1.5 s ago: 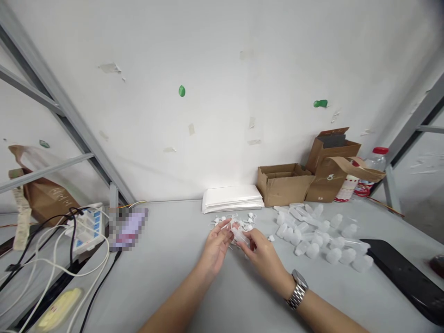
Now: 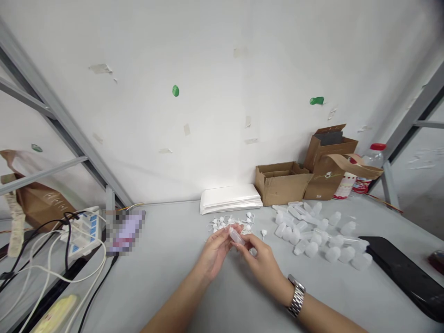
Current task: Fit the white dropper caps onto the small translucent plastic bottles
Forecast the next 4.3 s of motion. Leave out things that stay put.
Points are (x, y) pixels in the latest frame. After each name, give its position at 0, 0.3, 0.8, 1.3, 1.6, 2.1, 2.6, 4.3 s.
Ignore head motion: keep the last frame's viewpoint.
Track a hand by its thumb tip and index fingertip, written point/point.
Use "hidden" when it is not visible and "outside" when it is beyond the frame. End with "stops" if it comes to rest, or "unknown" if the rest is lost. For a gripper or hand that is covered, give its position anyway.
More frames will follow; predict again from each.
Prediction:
right hand: (237, 243)/(236, 243) (237, 239)/(236, 250) (238, 240)/(234, 251) (238, 241)/(235, 247) (238, 240)/(233, 245) (238, 240)/(236, 249) (234, 241)/(233, 243) (244, 231)/(237, 248)

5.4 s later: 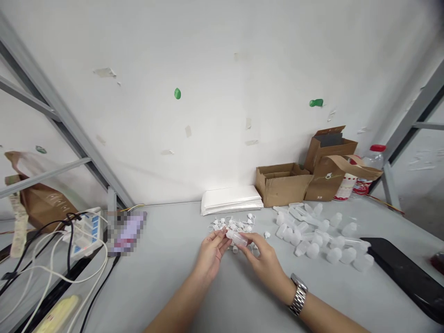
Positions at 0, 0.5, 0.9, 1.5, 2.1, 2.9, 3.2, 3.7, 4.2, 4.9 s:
left hand: (226, 230)/(226, 231) (225, 229)/(225, 227) (229, 231)/(225, 228) (230, 232)/(227, 225) (228, 230)/(224, 221) (229, 232)/(225, 224) (234, 233)/(233, 226) (232, 236)/(230, 241) (231, 232)/(234, 234) (216, 224)/(219, 218)
right hand: (241, 245)/(240, 236) (243, 245)/(237, 237) (241, 249)/(237, 240) (241, 237)/(239, 253) (241, 236)/(239, 247) (240, 238)/(238, 252) (243, 236)/(237, 254) (246, 231)/(245, 248) (240, 239)/(242, 251) (240, 239)/(246, 254)

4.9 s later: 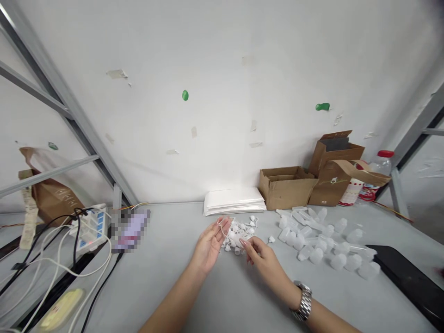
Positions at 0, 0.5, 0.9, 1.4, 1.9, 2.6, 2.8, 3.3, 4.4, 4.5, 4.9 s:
small translucent plastic bottle: (236, 240) (236, 240) (236, 240) (238, 240) (238, 241) (206, 220) (186, 219) stops
white dropper cap: (230, 234) (232, 234) (231, 234) (231, 235) (232, 236) (207, 216) (188, 215) stops
left hand: (218, 224)/(222, 219) (224, 228)/(227, 225) (225, 228)/(227, 226) (225, 227)/(226, 225) (228, 229)/(230, 224) (212, 219)/(214, 216) (192, 216)/(190, 214) (197, 214)/(180, 207) (223, 230)/(225, 226) (222, 230)/(224, 225) (236, 243)/(236, 233)
right hand: (243, 240)/(248, 256) (244, 240)/(247, 255) (243, 241)/(246, 255) (242, 244)/(246, 255) (241, 244)/(247, 256) (245, 239)/(238, 237) (245, 241)/(238, 239) (284, 211)/(289, 211) (237, 271)/(231, 267) (239, 272)/(231, 266) (237, 281)/(230, 270)

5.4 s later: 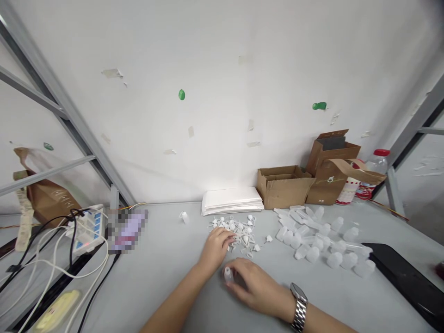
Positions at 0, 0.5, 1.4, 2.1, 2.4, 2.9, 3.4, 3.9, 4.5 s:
small translucent plastic bottle: (228, 275) (234, 245) (237, 241) (240, 243) (237, 243) (239, 242) (237, 242) (238, 243) (250, 223)
white dropper cap: (233, 239) (230, 229) (231, 235) (233, 236) (233, 237) (232, 237) (232, 235) (233, 235) (245, 213)
left hand: (232, 237)/(237, 236) (230, 229)/(229, 225) (234, 233)/(231, 230) (234, 233)/(236, 232) (234, 232)/(239, 235) (234, 233)/(240, 233) (232, 232)/(239, 233) (233, 232)/(241, 233) (229, 236)/(225, 231)
right hand: (231, 285)/(226, 277) (233, 252)/(236, 254) (237, 248)/(235, 244) (239, 248)/(242, 248) (239, 244)/(238, 253) (237, 246)/(239, 244) (237, 244)/(235, 243) (241, 242)/(237, 254) (252, 227)/(247, 234)

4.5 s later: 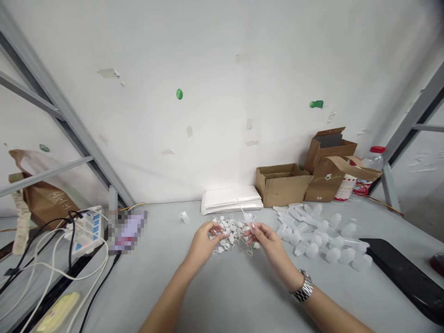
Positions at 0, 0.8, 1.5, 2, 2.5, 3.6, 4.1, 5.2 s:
small translucent plastic bottle: (249, 221) (246, 236) (236, 242) (240, 241) (237, 241) (234, 238) (234, 238) (236, 243)
white dropper cap: (244, 212) (241, 224) (230, 233) (231, 232) (231, 232) (229, 232) (228, 233) (231, 236)
left hand: (229, 235)/(224, 230) (224, 229)/(224, 227) (232, 232)/(232, 230) (234, 233)/(232, 226) (232, 232)/(231, 225) (235, 235)/(233, 229) (235, 237)/(236, 226) (231, 234)/(230, 233)
right hand: (252, 226)/(247, 232) (243, 236)/(245, 237) (236, 251)/(239, 249) (243, 233)/(243, 252) (242, 236)/(240, 250) (237, 241)/(239, 248) (238, 240)/(240, 248) (240, 243)/(239, 255)

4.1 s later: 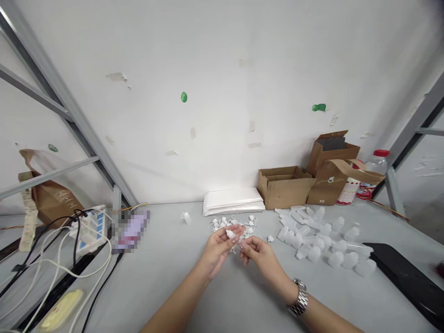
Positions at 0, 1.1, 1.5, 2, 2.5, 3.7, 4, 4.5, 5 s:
small translucent plastic bottle: (236, 240) (238, 244) (242, 249) (245, 238) (235, 245) (237, 246) (241, 242) stops
white dropper cap: (230, 234) (233, 238) (232, 237) (240, 228) (224, 240) (227, 242) (231, 236) stops
left hand: (238, 238)/(238, 227) (233, 235)/(232, 234) (238, 249)/(240, 242) (230, 233)/(231, 235) (222, 225)/(222, 223) (225, 226)/(225, 225) stops
right hand: (240, 241)/(242, 250) (242, 245)/(241, 256) (246, 243)/(246, 262) (250, 234)/(246, 249) (241, 250)/(239, 247) (242, 253)/(240, 247) (246, 248)/(243, 244) (245, 247)/(244, 245) (244, 246)/(246, 250)

